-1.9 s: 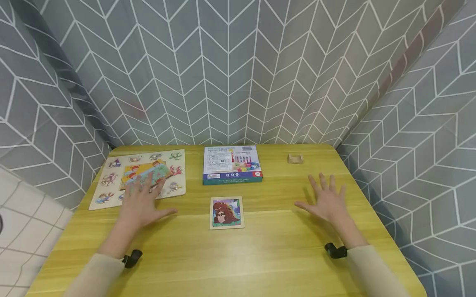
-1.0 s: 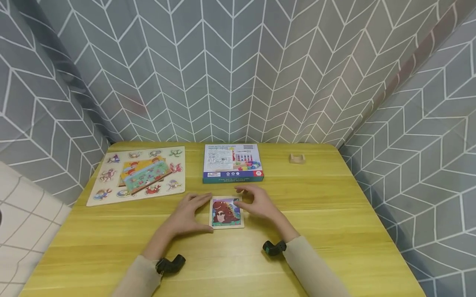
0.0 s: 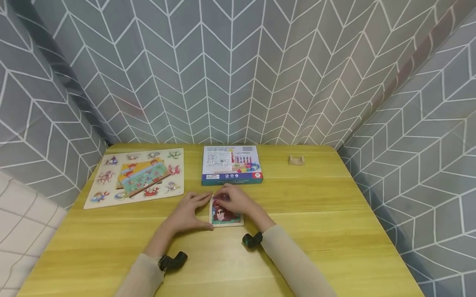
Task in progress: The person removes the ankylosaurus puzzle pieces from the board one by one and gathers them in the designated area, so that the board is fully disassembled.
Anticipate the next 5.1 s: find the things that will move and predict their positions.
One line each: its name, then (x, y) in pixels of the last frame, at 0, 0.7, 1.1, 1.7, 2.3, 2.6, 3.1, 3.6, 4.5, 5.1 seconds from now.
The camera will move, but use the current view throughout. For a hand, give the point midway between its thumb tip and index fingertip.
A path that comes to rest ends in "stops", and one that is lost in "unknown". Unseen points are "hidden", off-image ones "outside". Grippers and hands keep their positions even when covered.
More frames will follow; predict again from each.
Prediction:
purple and red corner puzzle piece: (217, 202) (217, 202) (217, 202) (218, 202) (217, 202) (218, 201) (219, 198) (236, 194) (251, 193) (251, 193)
right hand: (212, 201) (215, 203) (215, 201) (216, 202) (216, 200) (213, 202) (213, 201) (234, 193) (249, 193) (249, 190)

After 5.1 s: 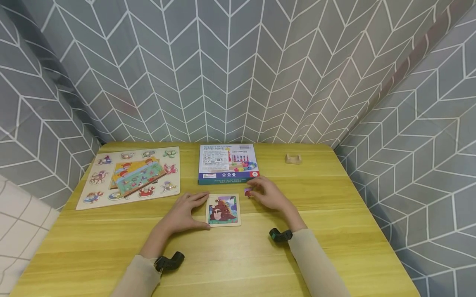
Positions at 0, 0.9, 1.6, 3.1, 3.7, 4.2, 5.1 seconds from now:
red and lilac edge puzzle piece: (223, 200) (223, 200) (223, 202) (223, 200) (223, 200) (224, 200) (249, 193)
right hand: (246, 189) (216, 196) (216, 201) (217, 201) (217, 202) (218, 202) (246, 194)

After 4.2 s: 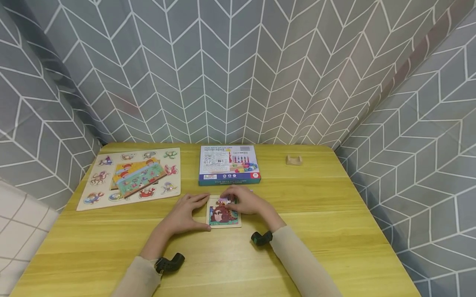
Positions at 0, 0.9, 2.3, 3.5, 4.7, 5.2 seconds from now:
red and lilac edge puzzle piece: (225, 200) (250, 194) (263, 193) stops
right hand: (219, 203) (247, 195) (261, 194) (229, 197) (226, 202) (231, 202)

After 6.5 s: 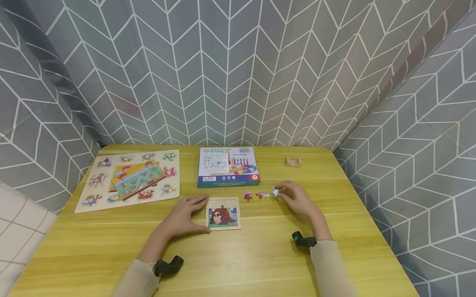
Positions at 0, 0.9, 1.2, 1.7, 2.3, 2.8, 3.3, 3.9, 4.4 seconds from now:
right hand: (274, 192) (275, 195) (275, 195) (254, 190) (213, 204) (213, 212) stops

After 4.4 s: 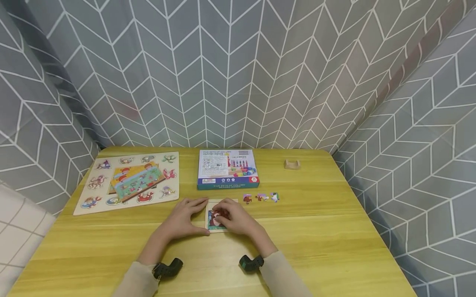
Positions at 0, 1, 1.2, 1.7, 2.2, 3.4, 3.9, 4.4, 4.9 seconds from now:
dinosaur face puzzle piece: (214, 214) (223, 208) (240, 204) (250, 211) (249, 212) hidden hidden (252, 212) (252, 212)
right hand: (212, 215) (221, 208) (238, 205) (249, 211) (247, 212) (237, 205) (216, 206) (218, 212) (220, 213)

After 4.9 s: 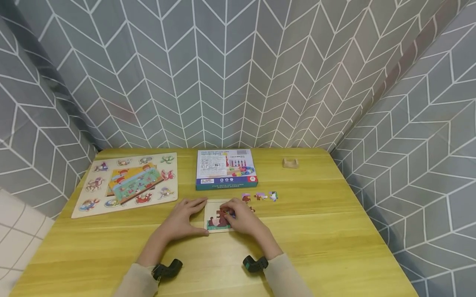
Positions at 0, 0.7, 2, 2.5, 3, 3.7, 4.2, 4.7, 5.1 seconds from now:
dark red center puzzle piece: (222, 213) (221, 213) (221, 213) (248, 202) (264, 208) stops
right hand: (219, 213) (219, 212) (217, 213) (245, 202) (263, 208) (262, 209) (260, 205) (230, 207) (225, 213)

